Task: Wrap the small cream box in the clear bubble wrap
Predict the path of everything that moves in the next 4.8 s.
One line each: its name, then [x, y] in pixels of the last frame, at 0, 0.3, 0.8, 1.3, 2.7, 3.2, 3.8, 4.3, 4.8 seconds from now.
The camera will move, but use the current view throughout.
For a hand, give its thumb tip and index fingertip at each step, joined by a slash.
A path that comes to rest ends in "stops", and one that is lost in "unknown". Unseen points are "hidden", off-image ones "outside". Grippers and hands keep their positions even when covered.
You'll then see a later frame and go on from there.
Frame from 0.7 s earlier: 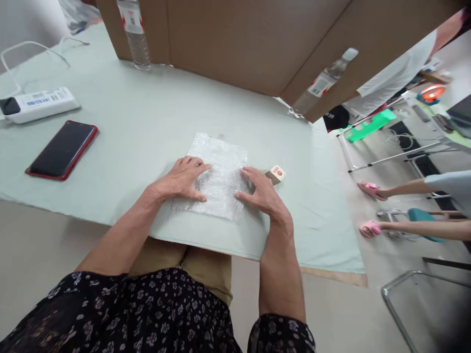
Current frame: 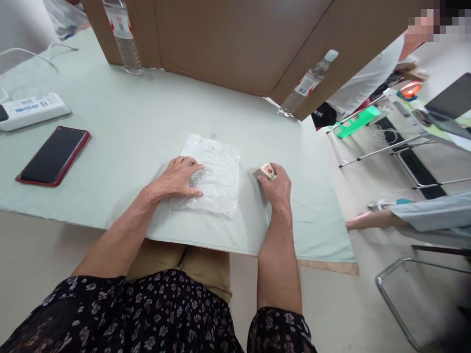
small cream box: [266, 174] [228, 172] [215, 175] [214, 177] [214, 181] [210, 182] hidden hidden hidden
clear bubble wrap sheet: [209, 176] [209, 176] [209, 176] [209, 176] [214, 168] [213, 166] stops
left hand: [201, 192]/[205, 170] [202, 193]/[207, 166] [202, 193]/[206, 167] [200, 184]/[207, 166] [211, 176]/[205, 178] [210, 175]/[203, 178] [189, 164]/[179, 164] [190, 168]/[183, 164] [193, 168]/[185, 171]
right hand: [260, 176]/[269, 164] [226, 177]/[229, 158] [214, 184]/[215, 165] [230, 180]/[230, 167] [221, 174]/[221, 177] [212, 184]/[211, 179] [208, 183]/[206, 174] stops

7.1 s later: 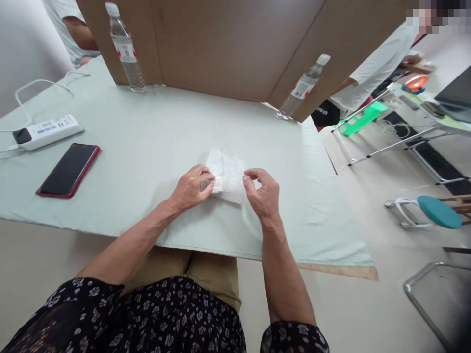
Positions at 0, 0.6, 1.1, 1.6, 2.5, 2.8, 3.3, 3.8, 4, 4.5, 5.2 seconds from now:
left hand: [211, 183]/[216, 182] [212, 185]/[220, 184] [212, 186]/[220, 185] [214, 187]/[222, 186] [211, 187]/[222, 170] [212, 188]/[220, 169] [217, 188]/[219, 172] [218, 189]/[223, 180] [218, 189]/[226, 175] [218, 189]/[223, 181] [217, 188]/[221, 181]
right hand: [245, 177]/[242, 175] [230, 187]/[242, 171] [228, 185]/[241, 169] [226, 179]/[236, 165] [221, 193]/[220, 170] [219, 193]/[219, 169] [227, 190]/[227, 168] [227, 178]/[221, 164] [225, 177]/[219, 167] [225, 166]/[230, 161] [219, 165]/[219, 163]

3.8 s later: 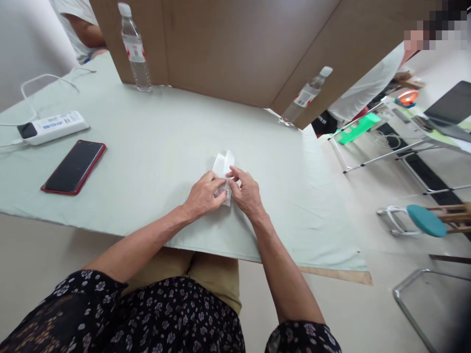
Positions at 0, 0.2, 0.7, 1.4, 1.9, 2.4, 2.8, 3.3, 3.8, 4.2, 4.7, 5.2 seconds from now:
clear bubble wrap sheet: [224, 176] [223, 176] [223, 175] [227, 175] [227, 187] [227, 194] [221, 195] [222, 190] [223, 187] [223, 186] [222, 192] [223, 191]
left hand: [223, 191]/[227, 183] [222, 191]/[230, 178] [222, 191]/[227, 184] [221, 191]/[225, 183] [222, 191]/[221, 172] [218, 190]/[224, 184] [214, 193]/[212, 192] [216, 198]/[218, 192] [220, 194]/[216, 172] [219, 195]/[222, 189] [219, 197]/[227, 185] [220, 196]/[224, 191]
right hand: [231, 181]/[226, 167] [230, 180]/[223, 169] [229, 169]/[233, 164] [225, 168]/[224, 166] [225, 188]/[223, 188] [230, 197]/[223, 193] [219, 202]/[217, 190] [225, 192]/[224, 187] [229, 191]/[229, 190] [232, 187]/[227, 189] [227, 188]/[220, 190] [227, 180]/[229, 172]

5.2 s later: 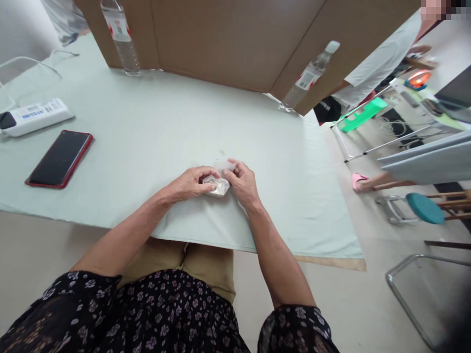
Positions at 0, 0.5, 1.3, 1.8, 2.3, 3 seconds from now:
left hand: [215, 187]/[220, 181] [215, 186]/[217, 167] [219, 191]/[218, 182] [218, 182]/[215, 181] [210, 175]/[212, 168] [213, 185]/[213, 160]
right hand: [223, 171]/[225, 161] [215, 197]/[219, 180] [227, 172]/[222, 169] [220, 177]/[216, 178] [210, 189]/[212, 176] [212, 189]/[225, 161]

